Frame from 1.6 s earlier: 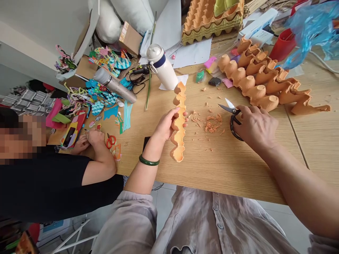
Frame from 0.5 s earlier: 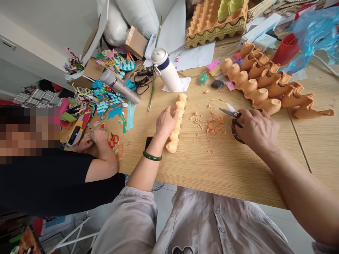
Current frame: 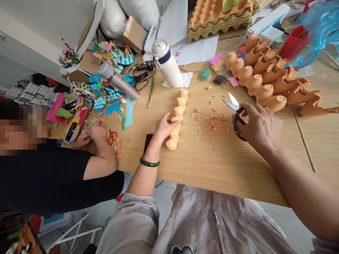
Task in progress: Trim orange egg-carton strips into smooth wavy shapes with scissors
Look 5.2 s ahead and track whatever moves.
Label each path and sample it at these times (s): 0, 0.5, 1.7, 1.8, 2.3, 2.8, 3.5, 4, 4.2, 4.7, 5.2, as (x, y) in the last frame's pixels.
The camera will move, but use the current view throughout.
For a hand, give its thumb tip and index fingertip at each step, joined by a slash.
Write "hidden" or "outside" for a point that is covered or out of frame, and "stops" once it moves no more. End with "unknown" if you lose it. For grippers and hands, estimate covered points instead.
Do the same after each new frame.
trimmed orange egg-carton strip: (177, 119) (195, 108) (205, 121) (204, 121) (209, 124) (209, 123) (209, 123) (204, 121) (201, 120) (201, 121) (200, 125)
black-handled scissors: (238, 111) (242, 114) (238, 117) (234, 116) (227, 122) (227, 122) (223, 127) (227, 126) (226, 126) (231, 119) (227, 123)
left hand: (180, 122)/(171, 114) (196, 111)/(195, 109) (204, 121)/(208, 117) (205, 121)/(209, 117) (210, 125)/(214, 121) unknown
right hand: (238, 116)/(238, 107) (230, 112)/(228, 113) (229, 120)/(221, 116) (225, 123)/(220, 118) (227, 127)/(225, 116) (227, 125)/(223, 115) (227, 131)/(221, 120) (217, 130)/(219, 127) (216, 132)/(218, 131) (225, 119)/(219, 122) (216, 128)/(215, 125)

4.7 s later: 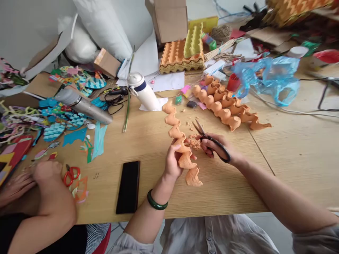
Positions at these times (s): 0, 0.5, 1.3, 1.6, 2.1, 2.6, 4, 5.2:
trimmed orange egg-carton strip: (181, 143) (180, 144) (185, 141) (185, 142) (177, 140) (160, 140) (147, 142) (158, 140)
black-handled scissors: (206, 138) (203, 141) (200, 147) (200, 147) (204, 139) (208, 134) (210, 134) (268, 110)
left hand: (181, 143)/(184, 138) (180, 139)/(188, 137) (185, 141)/(191, 141) (186, 141)/(192, 143) (178, 136)/(181, 139) (165, 136)/(163, 141) (148, 135)/(146, 131) (219, 112)/(225, 110)
right hand: (202, 139)/(197, 141) (195, 148)/(194, 144) (194, 153)/(194, 156) (194, 154)/(193, 156) (199, 140)/(201, 147) (203, 132)/(204, 140) (206, 132)/(207, 139) (278, 103)/(254, 107)

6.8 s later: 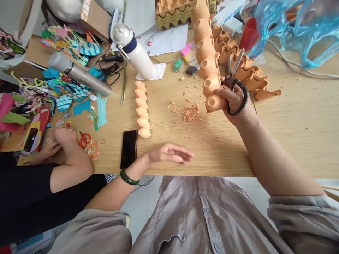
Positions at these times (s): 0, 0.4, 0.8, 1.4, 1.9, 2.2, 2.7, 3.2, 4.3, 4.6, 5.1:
rough orange egg-carton strip: (207, 56) (220, 40) (230, 31) (232, 37) (195, 62) (164, 72) (135, 80) (131, 84) (136, 88) stops
black-handled scissors: (232, 83) (242, 75) (247, 72) (244, 74) (216, 92) (205, 100) (194, 113) (191, 118) stops
pile of orange carton scraps: (190, 113) (189, 101) (187, 98) stops
left hand: (183, 159)/(193, 154) (193, 108)/(200, 101) (217, 107)/(220, 103) (177, 119)/(178, 121) (196, 92)/(198, 93) (182, 94)/(182, 91) (155, 94)/(156, 91) (152, 96)/(156, 101) (156, 97)/(161, 103) (156, 97)/(161, 102) (160, 97)/(164, 103)
right hand: (214, 89)/(217, 81) (224, 81)/(227, 75) (229, 77)/(230, 70) (226, 80)/(229, 72) (202, 102)/(204, 96) (194, 109)/(196, 100) (190, 121)/(192, 110) (187, 125)/(189, 112) (188, 122)/(190, 114) (188, 123)/(192, 117) (185, 124)/(192, 116)

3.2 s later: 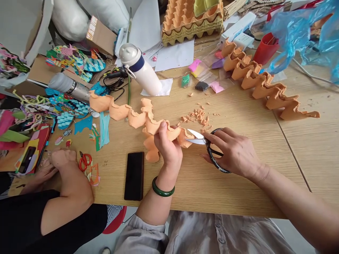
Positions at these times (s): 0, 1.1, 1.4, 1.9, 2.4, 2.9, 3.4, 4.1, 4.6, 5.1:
rough orange egg-carton strip: (143, 121) (149, 124) (150, 125) (150, 125) (150, 123) (153, 122) (157, 120) (156, 123) (155, 121) (149, 121)
black-handled scissors: (207, 143) (206, 143) (207, 144) (207, 143) (208, 141) (209, 143) (213, 139) (207, 144) (211, 136) (207, 143)
left hand: (163, 121)/(166, 125) (167, 121)/(171, 126) (166, 122)/(171, 126) (172, 123)/(176, 128) (172, 122)/(175, 124) (174, 122)/(177, 125) (172, 121)/(175, 124) (168, 122)/(171, 126) stops
right hand: (202, 151)/(204, 136) (204, 148)/(205, 137) (204, 149)/(206, 140) (200, 150)/(207, 139) (201, 148)/(207, 138) (202, 148)/(209, 144) (204, 149)/(207, 150) (203, 150)/(205, 136) (203, 144)/(208, 134) (199, 150)/(206, 139)

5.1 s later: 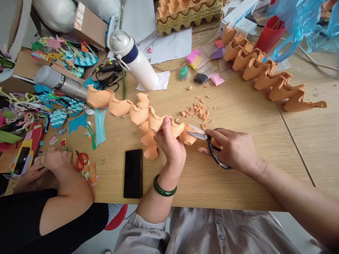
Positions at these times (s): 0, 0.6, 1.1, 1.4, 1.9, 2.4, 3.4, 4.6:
rough orange egg-carton strip: (145, 116) (146, 116) (143, 117) (146, 116) (149, 115) (153, 117) (153, 112) (160, 107)
black-handled scissors: (208, 138) (208, 141) (215, 127) (214, 140) (210, 143) (209, 143) (211, 141) (209, 148)
left hand: (165, 116)/(171, 120) (167, 117)/(171, 118) (160, 115)/(165, 120) (159, 115)/(163, 117) (163, 115)/(165, 120) (165, 116)/(168, 122) (166, 114)/(167, 119) (170, 113)/(172, 114)
right hand: (200, 146)/(206, 134) (200, 145)/(213, 147) (206, 139)/(211, 129) (209, 153)/(206, 147) (206, 156)/(206, 153) (204, 153)/(207, 156) (207, 156)/(204, 139) (207, 158)/(204, 145)

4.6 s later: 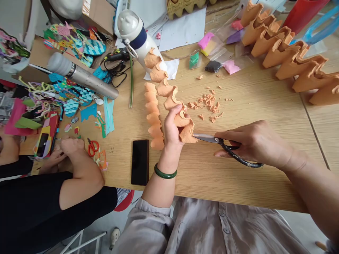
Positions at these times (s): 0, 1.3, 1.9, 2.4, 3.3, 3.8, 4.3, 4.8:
rough orange egg-carton strip: (169, 97) (164, 98) (162, 102) (168, 103) (168, 104) (161, 102) (137, 98) (133, 105)
black-handled scissors: (218, 141) (222, 141) (218, 135) (215, 136) (214, 138) (222, 136) (218, 138) (217, 134)
left hand: (179, 103)/(181, 105) (177, 105)/(177, 106) (173, 104)/(173, 107) (178, 105)/(179, 108) (178, 105)/(179, 109) (173, 105)/(173, 108) (165, 106)/(167, 107) (172, 108)/(174, 110)
right hand: (216, 152)/(214, 138) (213, 149)/(221, 151) (212, 146)/(214, 131) (210, 146)/(214, 132) (208, 147)/(214, 137) (216, 148)/(214, 145) (210, 148)/(215, 144) (210, 140)/(218, 134)

